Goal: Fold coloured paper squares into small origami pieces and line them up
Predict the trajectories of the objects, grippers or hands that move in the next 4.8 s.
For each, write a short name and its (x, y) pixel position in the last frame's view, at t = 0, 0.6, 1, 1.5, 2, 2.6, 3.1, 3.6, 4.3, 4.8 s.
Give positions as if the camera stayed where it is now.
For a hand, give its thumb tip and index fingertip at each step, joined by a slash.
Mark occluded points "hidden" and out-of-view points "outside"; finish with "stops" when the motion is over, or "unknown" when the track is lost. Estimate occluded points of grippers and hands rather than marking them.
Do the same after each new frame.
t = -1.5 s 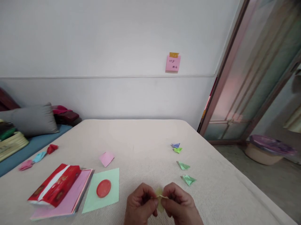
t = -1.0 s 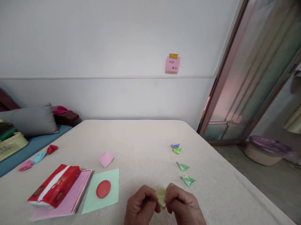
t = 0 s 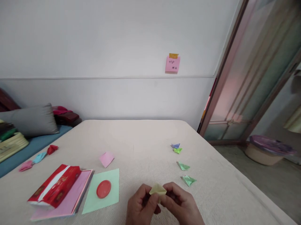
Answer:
yellow origami boat: (158, 191) (158, 196) (159, 196) (156, 194) (158, 195) (161, 188) (157, 189) (158, 196) (161, 202) (159, 198)
left hand: (159, 191)/(159, 200) (156, 189)/(159, 207) (155, 189)/(157, 207) (159, 191)/(158, 205) (156, 189)/(156, 204) (161, 204)/(162, 191) (157, 189)/(156, 194) (159, 197)/(159, 196) (159, 202)/(156, 202) (160, 200)/(156, 202)
right hand: (160, 194)/(162, 195) (161, 196)/(161, 207) (159, 194)/(163, 206) (160, 191)/(162, 206) (159, 192)/(164, 207) (164, 188)/(170, 203) (158, 191)/(161, 198) (159, 193)/(160, 199) (166, 207)/(165, 213) (163, 202)/(162, 197)

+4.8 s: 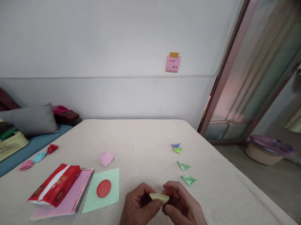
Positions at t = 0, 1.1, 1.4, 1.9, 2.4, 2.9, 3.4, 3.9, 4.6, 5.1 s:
left hand: (160, 200)/(156, 202) (158, 195)/(161, 204) (157, 194)/(159, 206) (160, 193)/(159, 203) (163, 198)/(162, 212) (160, 198)/(159, 194) (157, 191)/(155, 190) (156, 193)/(152, 180) (160, 197)/(158, 184) (157, 197)/(160, 200)

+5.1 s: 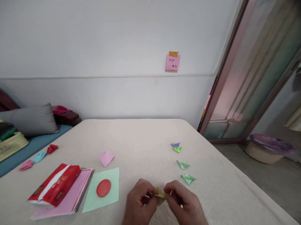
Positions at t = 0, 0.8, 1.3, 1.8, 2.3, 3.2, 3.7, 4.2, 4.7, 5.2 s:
yellow origami boat: (160, 196) (157, 196) (158, 190) (159, 190) (159, 191) (160, 191) (159, 191) (156, 192) (151, 191) (150, 190)
left hand: (157, 196)/(160, 199) (151, 189)/(154, 192) (146, 185)/(149, 186) (148, 185)/(152, 181) (148, 189)/(149, 177) (152, 188)/(154, 182) (156, 189)/(159, 193) (150, 192)/(153, 189) (150, 191)/(149, 187) (147, 185)/(143, 175)
right hand: (165, 193)/(165, 198) (164, 192)/(164, 199) (168, 187)/(170, 188) (168, 186)/(169, 188) (170, 187)/(170, 189) (167, 191)/(163, 192) (168, 194)/(158, 188) (166, 194)/(157, 189) (161, 197)/(152, 193) (158, 199)/(152, 197)

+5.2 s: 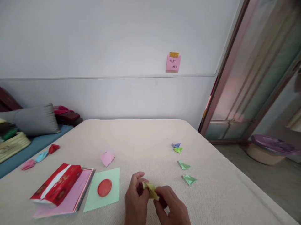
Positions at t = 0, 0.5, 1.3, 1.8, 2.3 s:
yellow origami boat: (151, 190) (150, 191) (155, 206) (157, 204) (158, 202)
left hand: (147, 185)/(143, 175) (146, 188)/(143, 173) (150, 199)/(152, 179) (153, 196)/(152, 181) (154, 196)/(155, 185)
right hand: (158, 199)/(153, 196) (156, 198)/(157, 198) (160, 196)/(159, 206) (164, 195)/(163, 205) (163, 193)/(162, 202)

